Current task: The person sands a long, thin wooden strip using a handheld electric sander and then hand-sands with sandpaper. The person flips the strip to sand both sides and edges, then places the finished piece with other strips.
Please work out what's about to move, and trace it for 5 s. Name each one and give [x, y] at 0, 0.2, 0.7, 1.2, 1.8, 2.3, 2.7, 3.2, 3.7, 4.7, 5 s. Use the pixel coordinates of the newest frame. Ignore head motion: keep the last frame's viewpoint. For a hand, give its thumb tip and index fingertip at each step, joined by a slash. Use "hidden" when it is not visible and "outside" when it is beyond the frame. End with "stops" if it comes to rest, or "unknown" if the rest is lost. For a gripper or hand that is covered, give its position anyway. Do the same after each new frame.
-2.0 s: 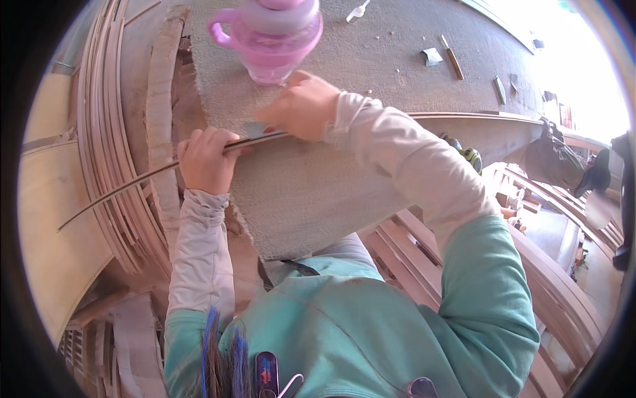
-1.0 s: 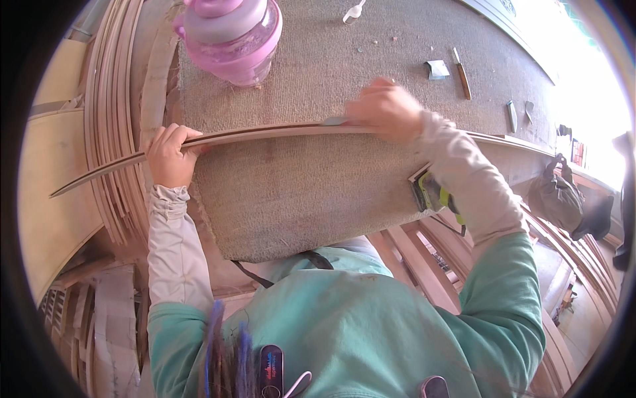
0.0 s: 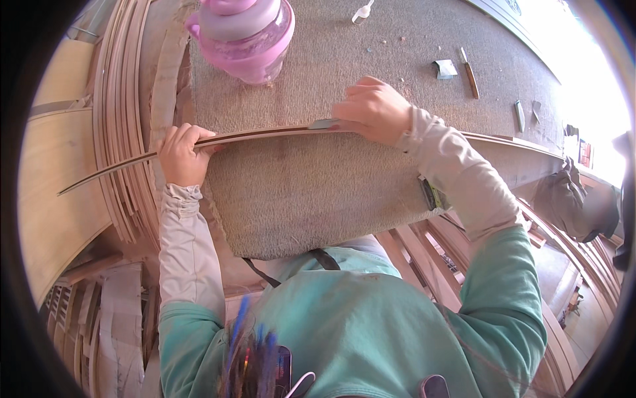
long thin wooden strip: [303, 129] [272, 135] [327, 130] [338, 128] [305, 130] [320, 128] [266, 131] [354, 127] [369, 127] [378, 126] [369, 129]
gray-blue sandpaper piece: [324, 123] [251, 130] [400, 122] [394, 118] [321, 132] [382, 130] [421, 132] [459, 134] [454, 125] [462, 108] [434, 132]
left hand: [216, 145]/[207, 137] [221, 145]/[210, 137] [220, 146]/[208, 140] [213, 145]/[203, 137] [219, 144]/[207, 137] [221, 141]/[208, 137] [213, 139]/[204, 134] [218, 142]/[208, 133] [297, 132]/[289, 124] [298, 129]/[292, 124] [292, 134]/[283, 126]
right hand: [332, 127]/[342, 121] [262, 128]/[272, 123] [401, 125]/[409, 118] [397, 122]/[401, 112] [339, 132]/[326, 131] [378, 127]/[366, 129] [310, 133]/[294, 134] [468, 137]/[467, 134] [452, 128]/[459, 121] [467, 121]/[462, 108] [443, 142]/[434, 120]

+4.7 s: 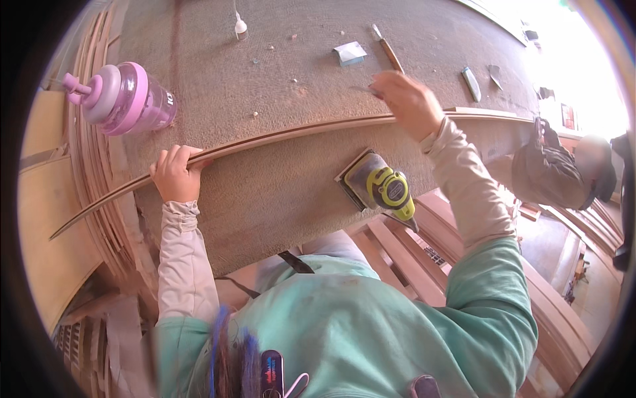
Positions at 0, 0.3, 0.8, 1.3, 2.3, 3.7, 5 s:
long thin wooden strip: [283, 134] [274, 140] [241, 143] [206, 149] [199, 160] [191, 154] [195, 154]
gray-blue sandpaper piece: [372, 91] [342, 125] [303, 133] [207, 157] [136, 191] [191, 171] [197, 170]
left hand: [205, 156]/[196, 154] [201, 162]/[191, 157] [122, 192]/[114, 188] [124, 186]/[116, 185] [128, 195]/[136, 179] [108, 194]/[101, 189] [107, 198]/[100, 195]
right hand: [382, 103]/[370, 91] [355, 135]/[339, 113] [310, 130]/[293, 118] [213, 167]/[192, 152] [119, 164]/[137, 167] [196, 157]/[182, 146] [200, 159]/[187, 149]

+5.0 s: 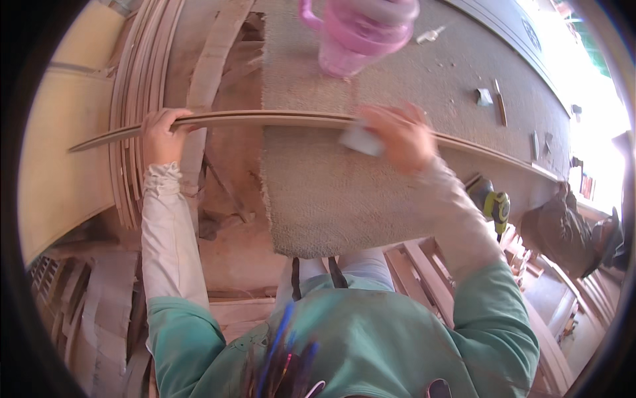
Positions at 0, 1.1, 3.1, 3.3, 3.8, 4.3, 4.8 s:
long thin wooden strip: [348, 121] [346, 124] [409, 138] [407, 137] [405, 138] [404, 139] [419, 142]
gray-blue sandpaper piece: [363, 138] [175, 133] [462, 156] [479, 160] [499, 160] [510, 167] [536, 171]
left hand: [195, 123]/[187, 114] [151, 129]/[142, 121] [337, 123]/[332, 114] [331, 124]/[324, 115] [326, 125]/[319, 115] [327, 125]/[320, 114] [341, 128]/[332, 116]
right hand: [371, 129]/[360, 113] [191, 125]/[186, 119] [466, 154]/[460, 142] [486, 159]/[481, 146] [505, 165]/[503, 151] [511, 173]/[513, 154] [540, 170]/[538, 166]

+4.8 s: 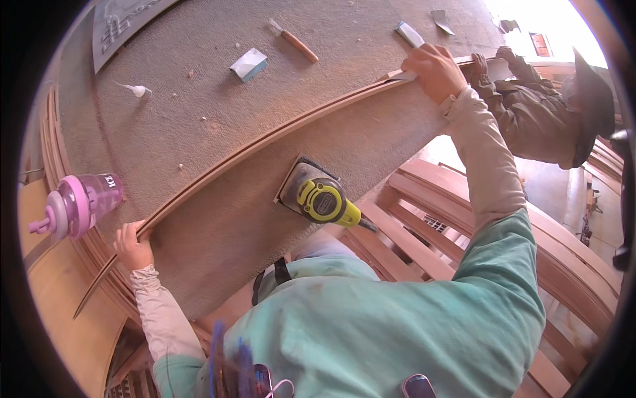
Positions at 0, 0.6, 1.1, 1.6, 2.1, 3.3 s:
long thin wooden strip: [236, 158] [235, 157] [232, 160] [231, 164] [229, 167] [215, 178]
gray-blue sandpaper piece: [405, 75] [396, 84] [370, 97] [372, 91] [348, 96] [257, 145]
right hand: [411, 70]/[403, 67] [409, 80]/[399, 79] [376, 89]/[368, 88] [370, 91]/[366, 85] [341, 98]/[345, 91] [251, 150]/[252, 142]

